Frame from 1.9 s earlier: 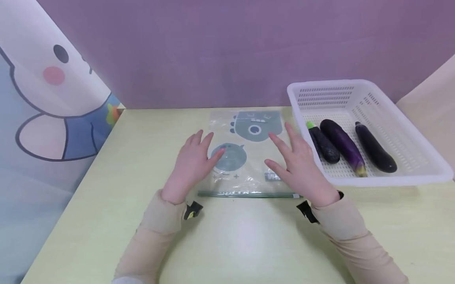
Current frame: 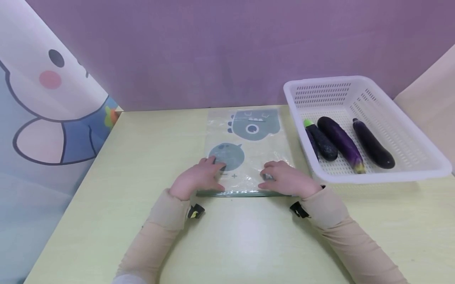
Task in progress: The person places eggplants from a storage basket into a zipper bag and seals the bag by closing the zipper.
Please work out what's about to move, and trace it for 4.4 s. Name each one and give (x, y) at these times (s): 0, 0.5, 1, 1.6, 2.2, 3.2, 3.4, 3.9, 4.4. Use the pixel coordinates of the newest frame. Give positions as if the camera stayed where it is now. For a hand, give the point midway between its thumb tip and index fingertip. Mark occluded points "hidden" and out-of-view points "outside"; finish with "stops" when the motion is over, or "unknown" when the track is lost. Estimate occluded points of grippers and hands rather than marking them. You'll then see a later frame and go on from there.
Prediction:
clear zipper bag with cartoon print: (247, 151) (247, 151) (247, 151) (247, 150) (248, 148) (247, 142) (246, 142) (242, 142) (241, 143)
left hand: (224, 176) (224, 181) (225, 182) (224, 177) (224, 176) (219, 150) (219, 148) (221, 151) (221, 153)
right hand: (259, 182) (261, 190) (261, 187) (264, 179) (263, 163) (260, 157) (259, 155) (261, 158) (260, 159)

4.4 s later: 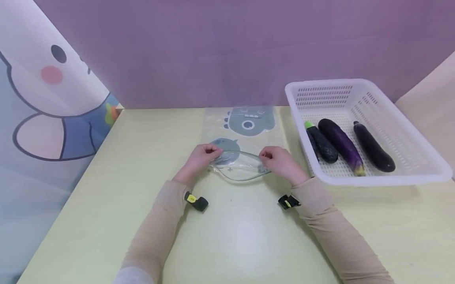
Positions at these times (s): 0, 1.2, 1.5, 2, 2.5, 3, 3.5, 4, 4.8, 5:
right hand: (260, 159) (258, 155) (258, 155) (262, 153) (271, 147) (283, 142) (293, 134) (306, 127) (328, 117) (329, 116)

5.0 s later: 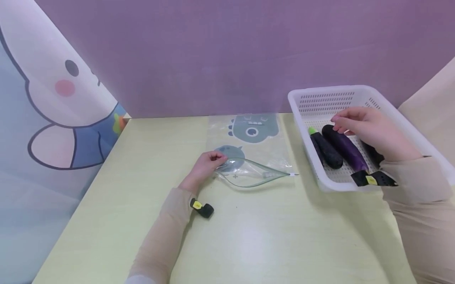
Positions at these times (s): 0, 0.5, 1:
right hand: (332, 121) (342, 120) (349, 124)

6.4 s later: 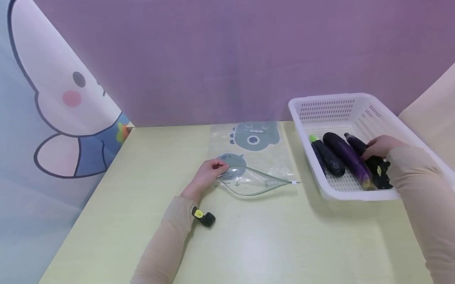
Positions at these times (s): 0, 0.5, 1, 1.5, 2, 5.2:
dark eggplant with purple stem: hidden hidden (372, 142) (371, 137) (373, 133) hidden

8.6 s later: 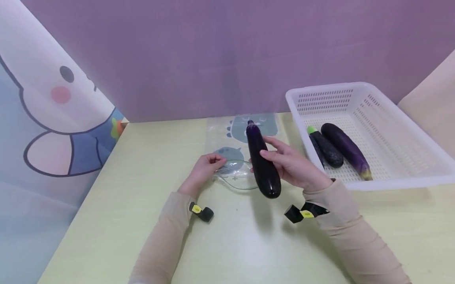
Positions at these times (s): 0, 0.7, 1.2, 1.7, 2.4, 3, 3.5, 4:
dark eggplant with purple stem: (262, 161) (254, 175) (250, 193) (245, 192) (242, 189) (243, 185) (241, 172) (238, 163)
right hand: (256, 144) (246, 164) (240, 182) (236, 186) (235, 185) (236, 179) (237, 169) (237, 162)

